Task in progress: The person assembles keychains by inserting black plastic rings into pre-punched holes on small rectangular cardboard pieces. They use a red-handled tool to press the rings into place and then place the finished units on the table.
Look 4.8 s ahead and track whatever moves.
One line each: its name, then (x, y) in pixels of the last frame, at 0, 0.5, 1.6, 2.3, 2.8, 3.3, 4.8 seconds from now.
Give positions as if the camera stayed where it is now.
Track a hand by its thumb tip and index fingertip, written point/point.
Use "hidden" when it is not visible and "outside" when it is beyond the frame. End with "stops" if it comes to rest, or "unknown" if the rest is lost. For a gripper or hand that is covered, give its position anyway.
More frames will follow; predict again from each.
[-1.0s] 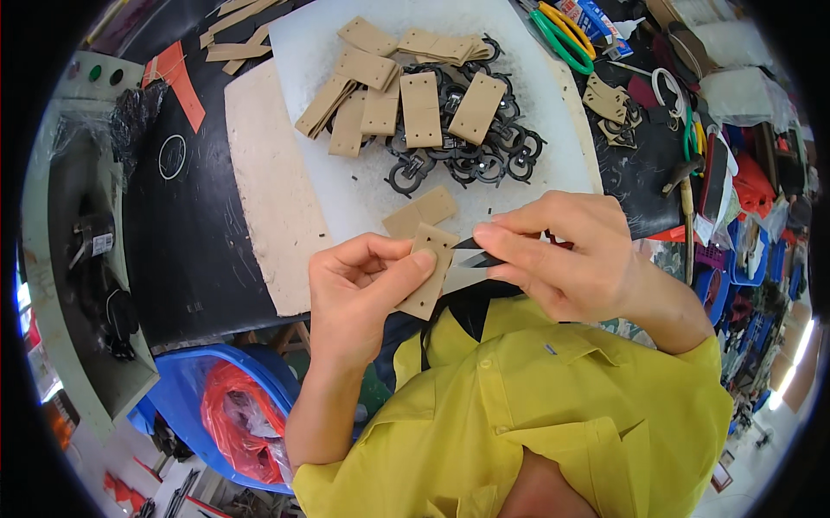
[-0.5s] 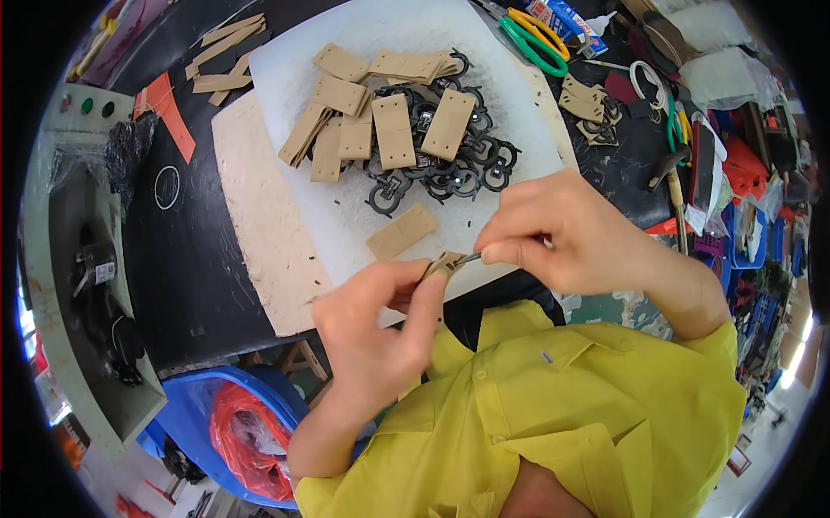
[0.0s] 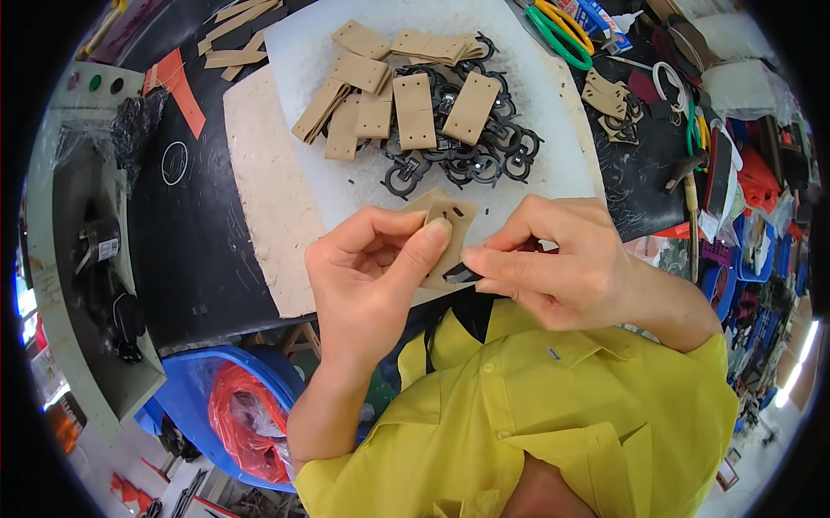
red-handled thread snips: (499, 263) (528, 203) (516, 234) (495, 245) (503, 245) (557, 184) (581, 190)
tan punched piece with black ring buckle: (442, 238) (408, 203) (438, 228) (455, 209) (454, 215) (467, 229) (598, 89)
left hand: (438, 230)/(431, 223) (405, 205)/(396, 191) (414, 244)/(412, 224) (405, 233)/(431, 196) (429, 249)/(413, 201) (398, 242)/(410, 212) (504, 214)/(493, 192)
right hand: (494, 277)/(489, 263) (471, 229)/(461, 204) (519, 242)/(511, 223) (488, 249)/(480, 229) (488, 251)/(486, 237) (503, 213)/(485, 212) (536, 189)/(531, 170)

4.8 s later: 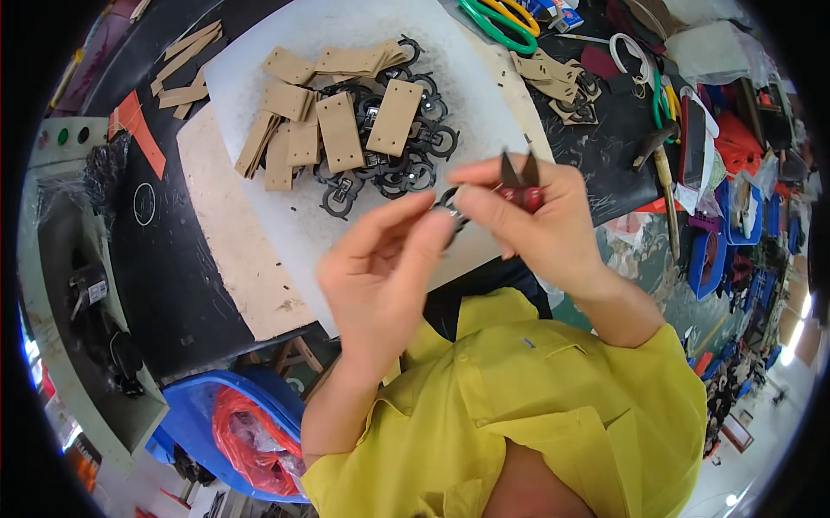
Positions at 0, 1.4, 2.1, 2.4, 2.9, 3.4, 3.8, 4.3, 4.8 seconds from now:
red-handled thread snips: (521, 189) (457, 307) (515, 246) (467, 327) (488, 235) (471, 294) (454, 231) (456, 274) (472, 247)
tan punched rectangular piece: (335, 241) (335, 241) (357, 246) (368, 262) (387, 274) (389, 282) (388, 283) (360, 262) (392, 298)
black double-ring buckle: (450, 215) (370, 275) (428, 229) (385, 308) (408, 276) (410, 292) (406, 292) (389, 264) hidden
left hand: (438, 226)/(425, 204) (362, 269)/(339, 266) (344, 270)/(338, 246) (333, 275)/(339, 251) (374, 309)/(371, 274) (385, 296)/(387, 270) (398, 297)/(376, 259) (356, 268)/(335, 229) (390, 287)/(385, 262)
right hand: (471, 195)/(465, 175) (419, 279)/(406, 259) (459, 261)/(424, 233) (445, 300)/(392, 308) (419, 272)/(416, 254) (420, 292)/(430, 274) (411, 271)/(415, 263) (416, 287)/(406, 267) (417, 279)/(408, 250)

